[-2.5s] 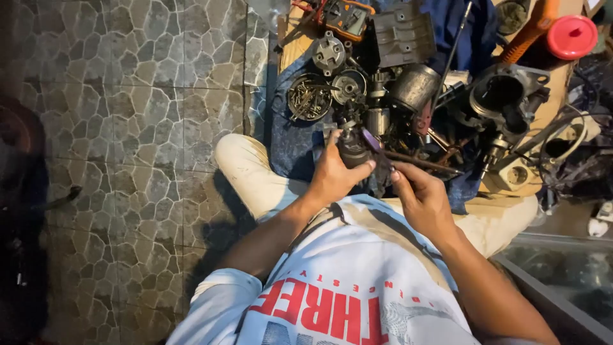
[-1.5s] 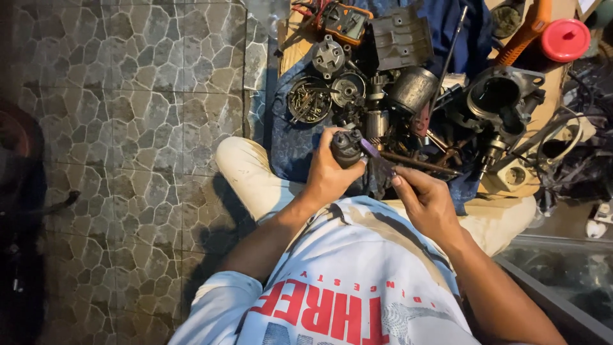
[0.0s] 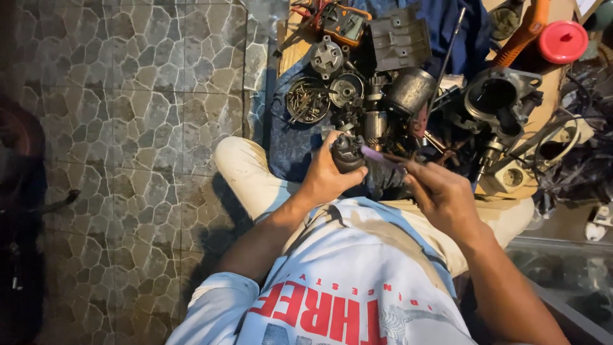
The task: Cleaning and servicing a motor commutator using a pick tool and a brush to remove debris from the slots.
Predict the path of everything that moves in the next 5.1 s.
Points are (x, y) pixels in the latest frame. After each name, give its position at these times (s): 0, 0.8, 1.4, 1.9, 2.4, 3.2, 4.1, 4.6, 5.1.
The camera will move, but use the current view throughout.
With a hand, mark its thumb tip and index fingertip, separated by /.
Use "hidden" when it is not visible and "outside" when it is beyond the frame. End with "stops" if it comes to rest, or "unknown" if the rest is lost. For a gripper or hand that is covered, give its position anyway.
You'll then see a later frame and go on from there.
purple toothbrush: (392, 163) (394, 161) (387, 161) (394, 157) (377, 173) (389, 161) (386, 165) (392, 142) (372, 145)
left hand: (367, 171)/(357, 146) (364, 171)/(354, 146) (365, 172)/(355, 146) (362, 170)/(354, 148) (358, 163)/(348, 137) (353, 162)/(344, 137) (353, 167)/(338, 146) (359, 168)/(337, 145) (354, 164)/(333, 146)
right hand: (407, 179)/(403, 169) (417, 179)/(411, 168) (406, 174)/(402, 167) (412, 175)/(408, 165) (398, 189)/(390, 180) (413, 176)/(412, 167) (401, 180)/(401, 171) (407, 161)/(405, 154) (384, 153)/(377, 130)

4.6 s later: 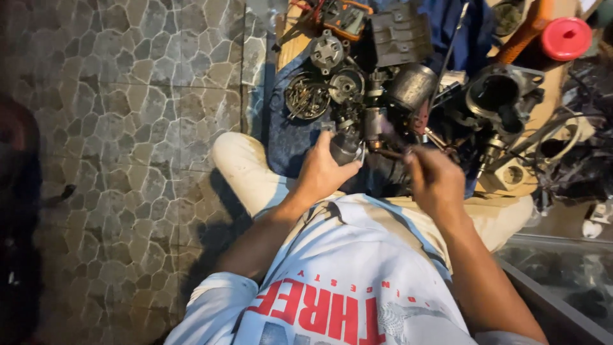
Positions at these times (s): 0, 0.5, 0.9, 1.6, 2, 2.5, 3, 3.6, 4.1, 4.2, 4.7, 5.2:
cylindrical metal starter solenoid with black cap: (345, 145) (341, 145) (340, 148) (343, 148) (346, 151) (346, 152) (353, 156) (347, 160) (352, 166) (353, 167) (353, 163) (348, 160)
purple toothbrush: (397, 141) (376, 143) (366, 134) stops
red-handled utility knife: (420, 119) (420, 119) (420, 119) (420, 119) (433, 116) (456, 144) (428, 157) (404, 152) (425, 166) (426, 167) (439, 162) (444, 159)
left hand: (361, 166)/(339, 142) (356, 162)/(335, 143) (366, 161)/(344, 144) (365, 165)/(342, 143) (368, 170)/(344, 149) (365, 171)/(344, 148) (369, 171)/(355, 141) (354, 163)/(352, 146) stops
right hand: (409, 159)/(408, 152) (386, 150)/(380, 127) (412, 126)/(433, 104) (426, 134)/(437, 122) (424, 132)/(441, 114) (477, 170)/(470, 160) (417, 177)/(419, 149) (395, 174)/(398, 156) (381, 163)/(385, 158) (382, 162)/(387, 157) (393, 151)/(401, 150) (391, 144)/(396, 143)

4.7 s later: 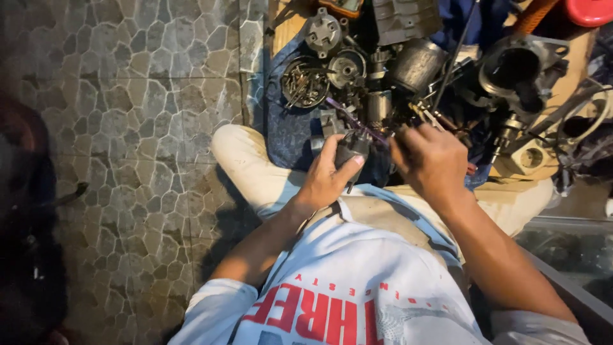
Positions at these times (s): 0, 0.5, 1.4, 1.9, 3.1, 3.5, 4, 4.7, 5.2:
red-handled utility knife: (429, 156) (428, 154) (424, 155) (415, 160) (416, 160) (417, 160) (421, 157) stops
left hand: (365, 161)/(354, 141) (358, 158)/(349, 140) (360, 163)/(353, 142) (357, 163)/(350, 143) (356, 159)/(345, 137) stops
right hand: (394, 139)/(402, 137) (391, 132)/(396, 130) (389, 134)/(394, 134) (380, 146)/(385, 145) (377, 147)/(385, 146) (378, 145)/(384, 148) (382, 143)/(392, 142) (377, 142)/(395, 146) (378, 143)/(394, 148)

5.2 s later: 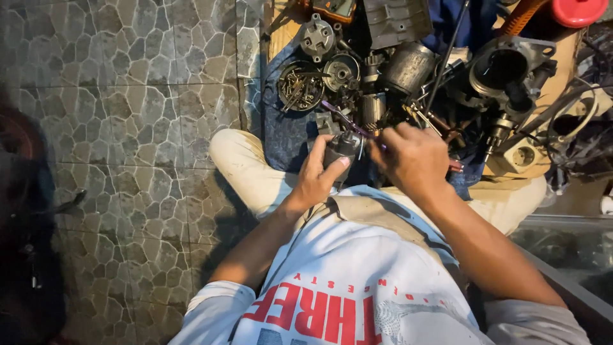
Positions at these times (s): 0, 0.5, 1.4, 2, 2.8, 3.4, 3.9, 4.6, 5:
left hand: (348, 160)/(342, 141) (351, 161)/(344, 142) (350, 160)/(343, 142) (353, 161)/(346, 143) (349, 156)/(344, 141) (351, 156)/(344, 140) (348, 155)/(345, 143) (358, 161)/(342, 141) (360, 165)/(340, 139)

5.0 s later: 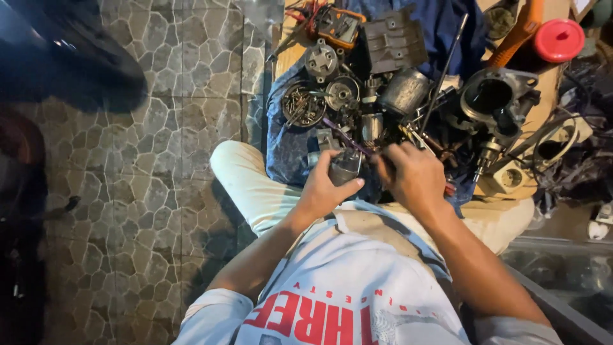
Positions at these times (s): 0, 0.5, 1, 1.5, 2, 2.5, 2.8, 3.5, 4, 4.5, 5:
cylindrical metal starter solenoid with black cap: (344, 169) (344, 167) (346, 167) (343, 166) (347, 171) (348, 166) (345, 161) (337, 154) stops
red-handled utility knife: (411, 173) (409, 172) (404, 176) (405, 169) (409, 164) (409, 163) (408, 163) (420, 153) stops
left hand: (360, 179)/(342, 154) (361, 177)/(343, 154) (365, 178)/(348, 156) (353, 167)/(350, 157) (354, 179)/(353, 160) (342, 170)/(348, 151) (341, 172)/(343, 138) (329, 124)/(340, 137) (339, 130)/(343, 138) (339, 131)/(340, 138) (339, 128)/(341, 133)
right hand: (379, 160)/(391, 159) (375, 163)/(386, 160) (368, 165)/(382, 168) (379, 160)/(382, 155) (384, 157)/(382, 148) (390, 160)/(386, 157) (390, 160)/(383, 157) (363, 158)/(368, 144) (358, 165)/(366, 159) stops

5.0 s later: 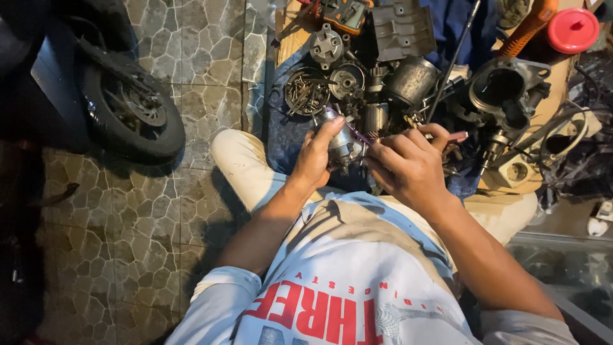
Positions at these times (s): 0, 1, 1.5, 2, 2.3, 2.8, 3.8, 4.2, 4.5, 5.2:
left hand: (342, 117)/(343, 121) (342, 118)/(343, 121) (341, 117)/(342, 121) (340, 117)/(343, 123) (340, 117)/(344, 123) (342, 119)/(344, 125) (345, 116)/(343, 123) (344, 117)/(343, 125) (345, 119)/(346, 128) (349, 123)/(354, 131)

